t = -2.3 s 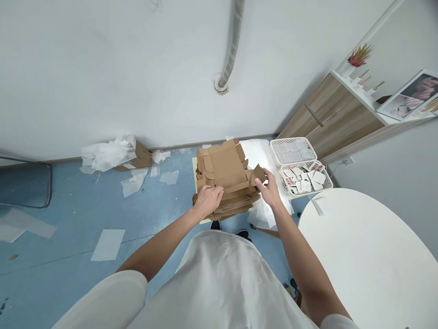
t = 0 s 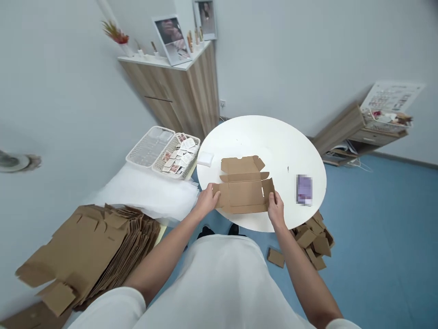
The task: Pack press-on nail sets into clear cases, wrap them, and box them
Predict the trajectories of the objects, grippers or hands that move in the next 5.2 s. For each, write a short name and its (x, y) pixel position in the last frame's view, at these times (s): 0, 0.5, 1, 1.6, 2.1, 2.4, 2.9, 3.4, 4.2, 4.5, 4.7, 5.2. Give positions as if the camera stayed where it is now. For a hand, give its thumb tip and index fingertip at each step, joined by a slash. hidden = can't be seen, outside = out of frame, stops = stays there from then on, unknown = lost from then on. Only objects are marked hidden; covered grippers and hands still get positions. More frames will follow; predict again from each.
brown cardboard mailer box: (242, 186) (250, 184) (249, 181) (251, 179) (254, 178) (254, 179) (253, 180) stops
left hand: (218, 193)/(215, 187) (227, 182)/(223, 185) (228, 183)/(226, 175) (235, 199)/(240, 195) (240, 196)/(247, 177) (240, 198)/(247, 178) (240, 200)/(246, 180) (243, 203)/(247, 178) (232, 193)/(237, 176) (232, 190)/(236, 183) (233, 189)/(236, 179) (233, 185)/(235, 183)
right hand: (272, 194)/(267, 191) (276, 200)/(274, 198) (270, 200)/(272, 197) (267, 176)/(267, 176) (269, 182)/(267, 183) (268, 183)/(266, 185) (266, 184)/(271, 179) (254, 205)/(258, 181) stops

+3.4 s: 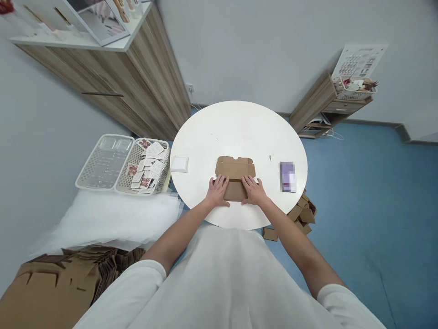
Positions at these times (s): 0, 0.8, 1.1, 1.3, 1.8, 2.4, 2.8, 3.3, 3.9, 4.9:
left hand: (230, 205)/(229, 178) (216, 197)/(218, 177) (216, 193)/(219, 185) (216, 193)/(218, 181) (216, 188)/(218, 185) (220, 189)/(218, 189) (218, 188)/(217, 188) (217, 193)/(214, 190) (220, 200)/(212, 181) (228, 206)/(225, 179)

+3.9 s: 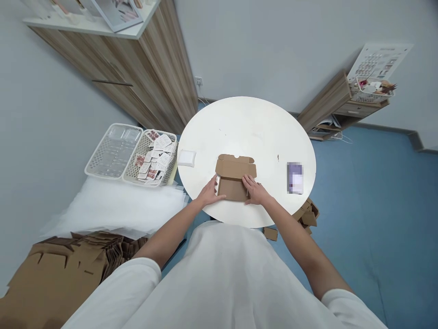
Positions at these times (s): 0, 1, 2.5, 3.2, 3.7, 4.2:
brown cardboard mailer box: (235, 177) (242, 178) (242, 177) (244, 176) (251, 172) (251, 172)
left hand: (226, 197)/(219, 177) (233, 203)/(231, 175) (235, 204)/(232, 176) (234, 193)/(232, 186) (243, 190)/(241, 182) (241, 194)/(233, 182)
right hand: (245, 205)/(241, 178) (268, 195)/(274, 188) (256, 192)/(258, 192) (255, 196)/(257, 191) (258, 195)/(261, 187) (262, 198)/(267, 188)

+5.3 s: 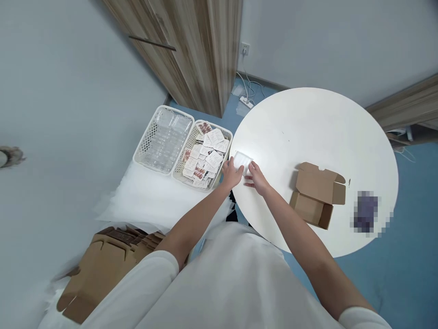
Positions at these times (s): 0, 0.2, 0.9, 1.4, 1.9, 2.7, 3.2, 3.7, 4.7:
white foam-wrapped nail case: (242, 163) (242, 163) (284, 187) (323, 214) (321, 214) (324, 219) stops
left hand: (242, 167)/(232, 158) (242, 169)/(234, 160) (272, 190)/(269, 183) (304, 212)/(306, 206) (300, 216)/(301, 208) (307, 215)/(307, 203) (291, 205)/(289, 197) (287, 186)/(282, 185) (297, 191)/(303, 185)
right hand: (250, 165)/(252, 162) (248, 164)/(251, 161) (287, 195)/(289, 183) (318, 220)/(319, 208) (319, 219)/(314, 210) (328, 217)/(327, 208) (322, 222)/(314, 215) (334, 211)/(328, 204) (346, 198)/(337, 190)

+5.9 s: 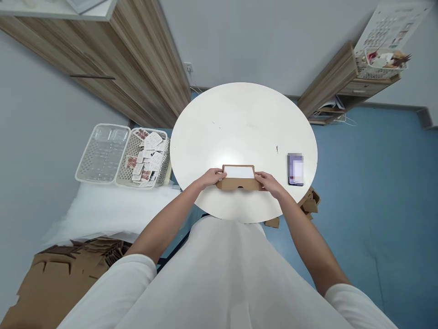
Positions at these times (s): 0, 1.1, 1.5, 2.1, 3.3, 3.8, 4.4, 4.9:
brown cardboard mailer box: (239, 177) (238, 180) (238, 179) (237, 179) (238, 182) (238, 183) (236, 184) (241, 187)
left hand: (227, 174)/(226, 175) (223, 191)/(223, 180) (227, 196)/(224, 177) (222, 177)/(223, 172) (222, 175)/(222, 184) (221, 178)/(222, 174) (221, 184)/(222, 178) (231, 195)/(225, 184)
right hand: (255, 176)/(254, 176) (251, 191)/(254, 182) (250, 194)/(255, 180) (255, 177)/(253, 184) (256, 177)/(251, 176) (256, 179)/(252, 175) (253, 183)/(252, 178) (254, 197)/(255, 188)

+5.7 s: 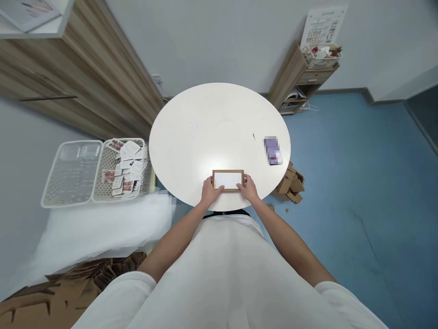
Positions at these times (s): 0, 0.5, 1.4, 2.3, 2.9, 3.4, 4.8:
brown cardboard mailer box: (228, 181) (247, 191) (333, 175) hidden hidden hidden hidden
left hand: (223, 185)/(213, 176) (240, 192)/(233, 182) (332, 179)/(318, 169) (264, 189)/(258, 182) (204, 200)/(201, 195) (182, 200)/(178, 194) (137, 174)/(139, 172)
right hand: (238, 183)/(243, 174) (260, 194)/(264, 189) (346, 185)/(343, 183) (289, 179)/(285, 176) (218, 181)/(216, 180) (199, 178)/(199, 179) (139, 173)/(143, 170)

